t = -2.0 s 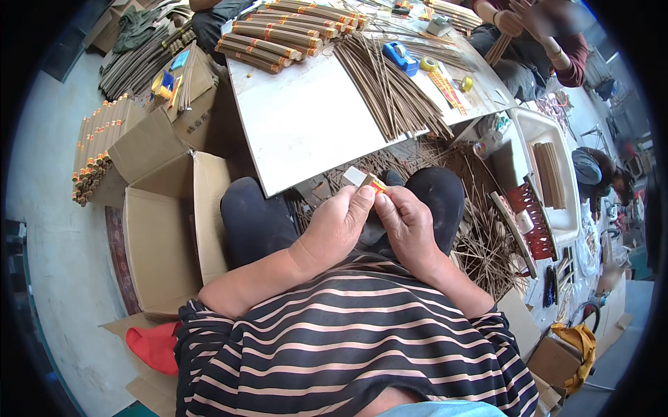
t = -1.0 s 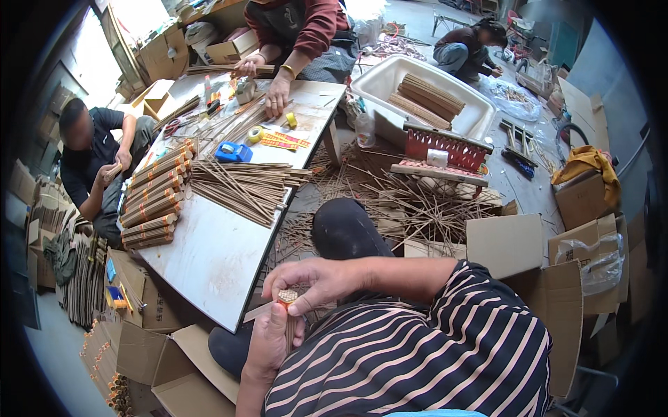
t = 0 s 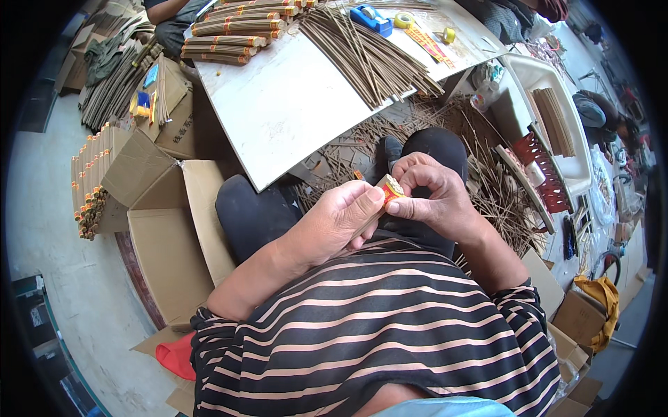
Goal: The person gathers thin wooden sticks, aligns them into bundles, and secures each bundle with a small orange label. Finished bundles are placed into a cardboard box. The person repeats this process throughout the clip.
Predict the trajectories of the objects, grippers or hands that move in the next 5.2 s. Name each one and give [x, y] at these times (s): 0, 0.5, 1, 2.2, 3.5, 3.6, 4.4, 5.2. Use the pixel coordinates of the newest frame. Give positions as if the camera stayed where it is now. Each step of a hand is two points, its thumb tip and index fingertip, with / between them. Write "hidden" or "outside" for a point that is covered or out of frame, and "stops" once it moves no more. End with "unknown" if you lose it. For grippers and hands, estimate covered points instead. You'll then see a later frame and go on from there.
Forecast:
bundle of thin wooden sticks: [382, 200] [382, 194] [383, 191] [387, 190] [365, 239] [365, 239] [361, 188] [345, 225]
orange and yellow paper label: [390, 193] [390, 193] [390, 188] [395, 191] [399, 234] [399, 233] [366, 179] [368, 193]
left hand: [378, 185]/[382, 211] [381, 194]/[384, 212] [380, 188]/[384, 215] [389, 195]/[389, 221] [381, 190]/[396, 229] [380, 190]/[395, 228] [360, 185]/[366, 205] [352, 184]/[373, 214]
right hand: [388, 213]/[404, 200] [388, 208]/[408, 205] [387, 206]/[406, 202] [391, 209]/[384, 193] [409, 228]/[390, 219] [411, 228]/[391, 219] [371, 194]/[382, 192] [371, 204]/[386, 197]

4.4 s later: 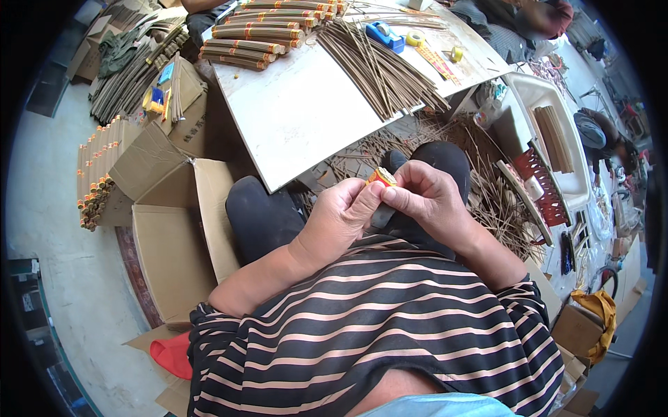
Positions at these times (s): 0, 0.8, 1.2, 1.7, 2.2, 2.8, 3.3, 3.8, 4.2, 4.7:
bundle of thin wooden sticks: [376, 188] [361, 221] [354, 233] [390, 203] [377, 165] [311, 128] [310, 129] [313, 127] [307, 127] [306, 177]
orange and yellow paper label: [381, 179] [383, 192] [384, 205] [389, 204] [379, 163] [316, 100] [318, 102] [321, 100] [315, 89] [315, 98]
left hand: [377, 184]/[379, 205] [371, 181]/[386, 212] [368, 178]/[384, 226] [390, 214]/[396, 211] [378, 158]/[382, 171] [297, 92]/[324, 106] [303, 94]/[329, 110] [308, 91]/[332, 108] [306, 79]/[327, 99] [331, 97]/[333, 109]
right hand: [386, 193]/[394, 192] [386, 202]/[399, 197] [388, 222]/[380, 185] [389, 234]/[402, 188] [398, 128]/[392, 132] [395, 43]/[400, 44] [399, 41]/[399, 44] [399, 49]/[401, 53] [410, 43]/[410, 47] [359, 99]/[365, 99]

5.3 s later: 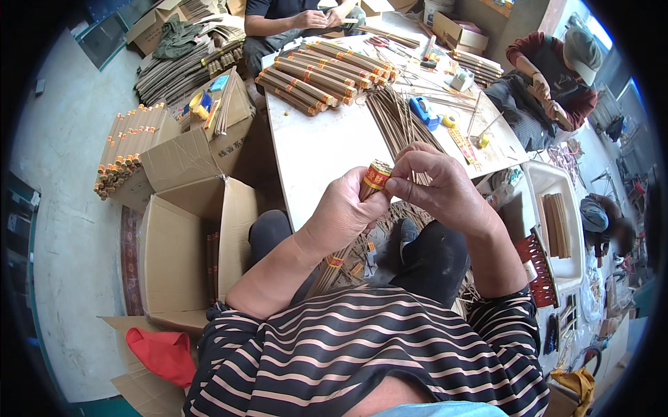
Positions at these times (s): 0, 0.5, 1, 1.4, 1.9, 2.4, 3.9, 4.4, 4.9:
bundle of thin wooden sticks: [340, 250] [342, 251] [348, 249] [359, 245] [363, 254] [333, 152] [338, 216] [348, 225] [349, 213]
orange and yellow paper label: [376, 178] [379, 181] [380, 175] [391, 194] [389, 212] [210, 83] [394, 309] [408, 308] [413, 294]
left hand: [390, 191]/[390, 188] [390, 188]/[391, 192] [379, 176]/[391, 195] [374, 177]/[400, 207] [369, 181]/[404, 236] [181, 99]/[242, 81] [307, 131]/[312, 124] [267, 113]/[293, 109] [318, 127]/[311, 121]
right hand: [388, 190]/[398, 184] [392, 191]/[407, 183] [390, 191]/[407, 179] [396, 205]/[392, 175] [404, 217]/[389, 188] [362, 268]/[349, 226] [326, 239]/[335, 235] [332, 244]/[342, 240] [336, 231]/[347, 226]

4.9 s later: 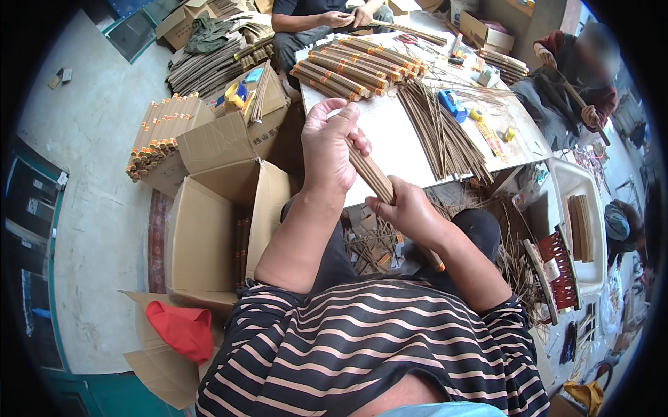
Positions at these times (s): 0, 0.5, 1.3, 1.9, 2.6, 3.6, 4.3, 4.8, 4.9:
bundle of thin wooden sticks: [380, 186] [383, 159] [369, 132] [368, 116] [365, 112] [353, 257] [357, 273] [369, 257] [371, 257]
orange and yellow paper label: [439, 267] [424, 253] [396, 230] [387, 202] [378, 177] hidden hidden hidden hidden
left hand: [353, 103]/[347, 100] [390, 80]/[372, 60] [377, 58]/[367, 42] [403, 106]/[386, 107] [388, 88]/[375, 100] [393, 229]/[395, 220] [383, 263]/[384, 255] [379, 223]/[388, 237] [383, 224]/[391, 237]
right hand: [367, 204]/[377, 202] [355, 177]/[365, 160] [344, 143]/[351, 142] [361, 143]/[363, 117] [352, 141]/[349, 136] [398, 207]/[402, 210] [389, 223]/[390, 227] stops

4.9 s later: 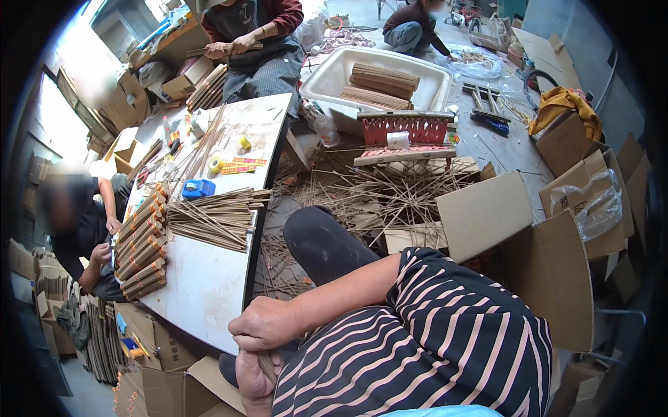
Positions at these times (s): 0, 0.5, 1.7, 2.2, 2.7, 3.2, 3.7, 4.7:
bundle of thin wooden sticks: [266, 365] [265, 357] [242, 327] [240, 327] [242, 325] [244, 324] [242, 327] [254, 346]
orange and yellow paper label: hidden hidden hidden [243, 166] [245, 164] [243, 170] [211, 173] [262, 327]
left hand: [243, 344]/[262, 336] [241, 337]/[266, 333] [229, 320]/[255, 324] [228, 320]/[252, 323] [231, 319]/[255, 322] [232, 318]/[256, 323] [233, 322]/[255, 326] [245, 346]/[271, 346]
right hand: [241, 340]/[249, 335] [238, 335]/[244, 330] [207, 177]/[208, 174] [211, 163]/[217, 160] [252, 166]/[251, 158] [243, 167]/[248, 166] [213, 166]/[219, 167] [265, 286]/[240, 274]

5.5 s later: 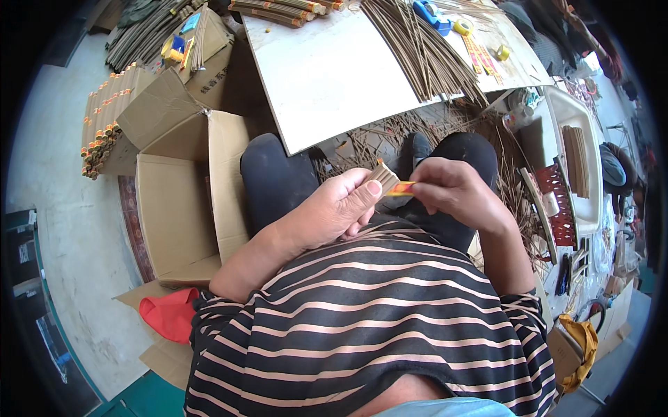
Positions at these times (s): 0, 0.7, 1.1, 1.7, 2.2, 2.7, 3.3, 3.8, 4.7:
bundle of thin wooden sticks: [378, 181] [371, 177] [372, 173] [377, 175] [385, 177] [388, 172] [399, 185] [397, 186] [387, 173]
orange and yellow paper label: [401, 189] [382, 174] [381, 175] [384, 171] [390, 178] [393, 171] [405, 185] [401, 184] [395, 170]
left hand: [381, 182]/[385, 195] [376, 176]/[384, 176] [374, 175]/[382, 170] [379, 173]/[390, 177] [380, 172]/[392, 192] [387, 178]/[386, 167] [400, 191]/[398, 162] [394, 180]/[375, 150] [389, 172]/[357, 142]
right hand: [413, 190]/[416, 192] [388, 180]/[388, 191] [385, 179]/[385, 188] [387, 180]/[390, 193] [390, 187]/[397, 196] [395, 183]/[398, 184] [404, 197]/[395, 196] [400, 189]/[391, 164] [402, 175]/[423, 163]

